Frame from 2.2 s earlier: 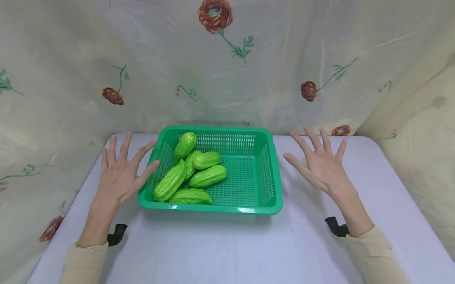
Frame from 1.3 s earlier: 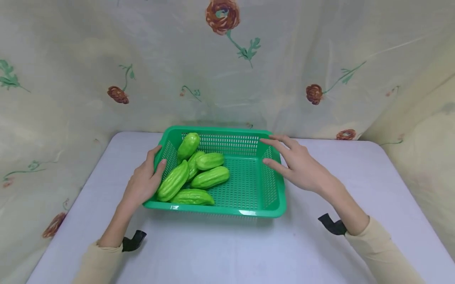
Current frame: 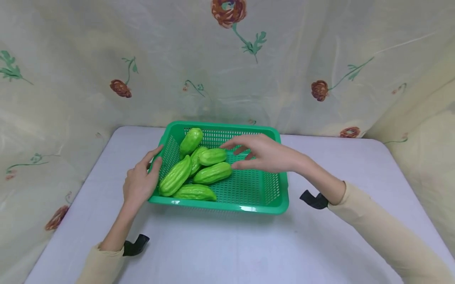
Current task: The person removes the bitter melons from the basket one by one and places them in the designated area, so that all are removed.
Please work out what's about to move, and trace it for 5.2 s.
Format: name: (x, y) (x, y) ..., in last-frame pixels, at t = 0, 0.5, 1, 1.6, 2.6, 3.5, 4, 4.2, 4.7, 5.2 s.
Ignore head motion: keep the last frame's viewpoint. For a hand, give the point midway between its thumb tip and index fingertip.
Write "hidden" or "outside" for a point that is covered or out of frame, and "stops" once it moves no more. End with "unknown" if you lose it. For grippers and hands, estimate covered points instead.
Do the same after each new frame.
green bitter melon: (213, 174) (213, 174) (213, 174) (212, 175) (212, 179) (218, 179) (241, 163) (252, 157) (279, 132) (295, 130)
left hand: (170, 150) (168, 157) (174, 148) (178, 141) stops
right hand: (233, 158) (221, 162) (214, 164) (215, 168) (214, 173) (221, 173) (243, 157) (254, 151) (283, 128) (299, 129)

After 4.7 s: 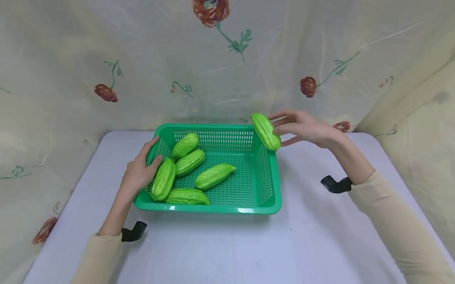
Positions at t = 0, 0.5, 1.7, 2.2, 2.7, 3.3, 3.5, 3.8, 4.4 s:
green bitter melon: (266, 132) (283, 129) (278, 142) stops
right hand: (274, 127) (290, 126) (286, 138) (288, 138) (290, 125) (266, 117) (257, 119) (241, 125) (215, 137)

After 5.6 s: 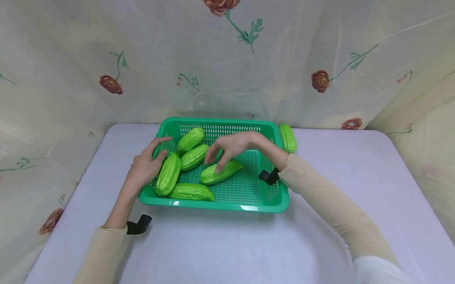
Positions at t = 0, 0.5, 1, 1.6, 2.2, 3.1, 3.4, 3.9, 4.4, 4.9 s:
green bitter melon: (220, 172) (221, 171) (219, 164) (236, 148) (267, 129) (305, 129) (306, 136) stops
right hand: (217, 166) (220, 168) (217, 162) (234, 140) (270, 121) (307, 124) (310, 129) stops

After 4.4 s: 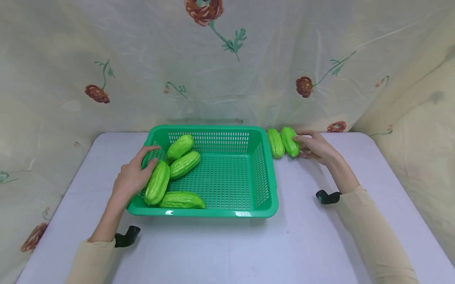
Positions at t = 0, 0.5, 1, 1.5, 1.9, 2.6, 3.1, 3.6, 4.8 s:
right hand: (296, 135) (295, 135) (295, 136) (296, 135) (297, 133) (280, 115) (238, 126) (198, 155) (186, 185)

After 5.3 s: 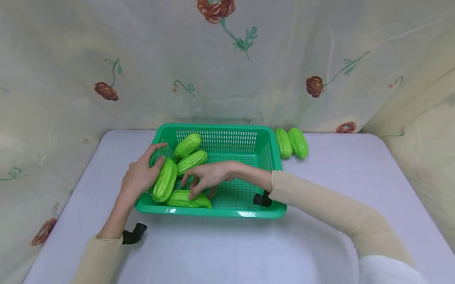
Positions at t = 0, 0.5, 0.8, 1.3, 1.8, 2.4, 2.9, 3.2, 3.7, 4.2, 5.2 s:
green bitter melon: (189, 200) (189, 199) (190, 199) (194, 198) (199, 194) (223, 167) (251, 140) (267, 131) (292, 126) (306, 129) (315, 138)
right hand: (193, 189) (193, 190) (194, 189) (197, 187) (202, 184) (229, 159) (260, 134) (276, 126) (300, 123) (313, 126) (320, 134)

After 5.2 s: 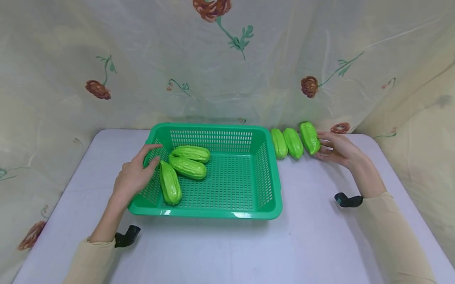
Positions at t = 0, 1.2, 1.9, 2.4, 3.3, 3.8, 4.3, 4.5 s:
right hand: (314, 134) (313, 138) (317, 134) (300, 110) (209, 115) (191, 131) (191, 143) (191, 145)

